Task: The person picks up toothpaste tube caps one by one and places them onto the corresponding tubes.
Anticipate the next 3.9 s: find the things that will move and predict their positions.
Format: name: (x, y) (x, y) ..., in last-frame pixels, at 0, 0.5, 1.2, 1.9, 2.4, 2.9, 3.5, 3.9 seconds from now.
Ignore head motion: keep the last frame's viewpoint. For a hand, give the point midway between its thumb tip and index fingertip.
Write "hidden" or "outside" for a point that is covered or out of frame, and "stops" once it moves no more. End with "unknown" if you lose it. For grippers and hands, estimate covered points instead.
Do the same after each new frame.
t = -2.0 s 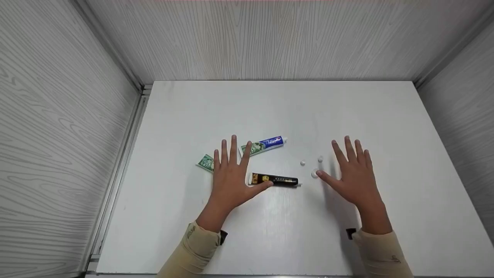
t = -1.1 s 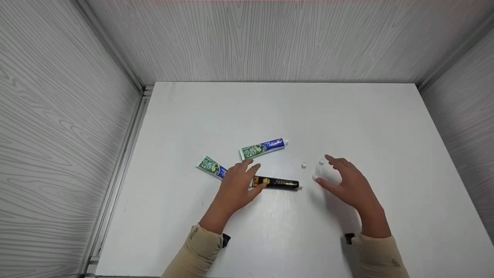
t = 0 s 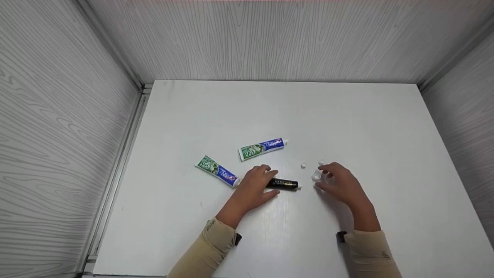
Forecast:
black toothpaste tube: (277, 184) (278, 184) (281, 183) (282, 177) (284, 177) (284, 179) stops
left hand: (275, 178) (280, 178) (280, 180) (282, 174) (286, 175) (285, 177) stops
right hand: (313, 173) (312, 174) (312, 174) (309, 174) (311, 177) (310, 177) (308, 178) (305, 180)

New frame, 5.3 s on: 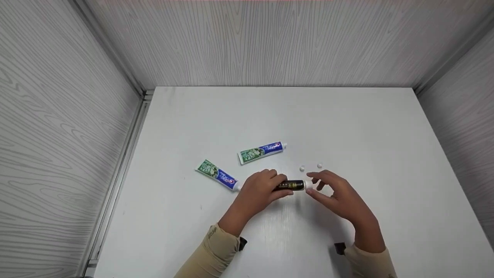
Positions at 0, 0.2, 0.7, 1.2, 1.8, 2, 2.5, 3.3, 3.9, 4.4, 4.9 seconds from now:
right hand: (304, 180) (306, 183) (305, 185) (304, 184) (310, 179) (313, 182) (307, 188) stops

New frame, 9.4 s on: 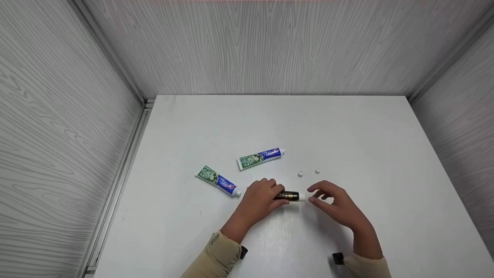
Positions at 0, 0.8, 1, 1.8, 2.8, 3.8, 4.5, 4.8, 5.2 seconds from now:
left hand: (283, 193) (281, 196) (281, 196) (280, 193) (280, 176) (273, 154) stops
right hand: (305, 191) (305, 190) (305, 189) (310, 177) (313, 174) (309, 168) (312, 169) stops

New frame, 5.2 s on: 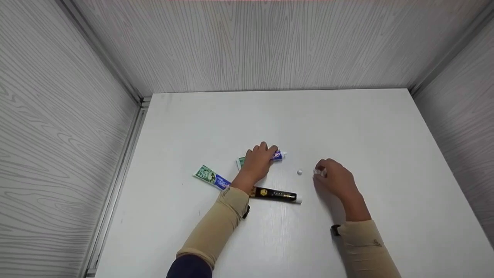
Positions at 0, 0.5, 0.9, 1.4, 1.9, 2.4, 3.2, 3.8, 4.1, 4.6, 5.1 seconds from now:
green and blue toothpaste tube: (262, 159) (265, 160) (271, 164) (275, 169) (277, 174) (278, 176) (279, 178) stops
small white cap: (317, 171) (318, 171) (317, 171) (316, 173) (311, 174) (306, 176) stops
left hand: (272, 151) (277, 152) (282, 156) (285, 163) (286, 169) (286, 172) (289, 174) stops
right hand: (312, 169) (313, 168) (311, 168) (311, 170) (306, 171) (302, 174) stops

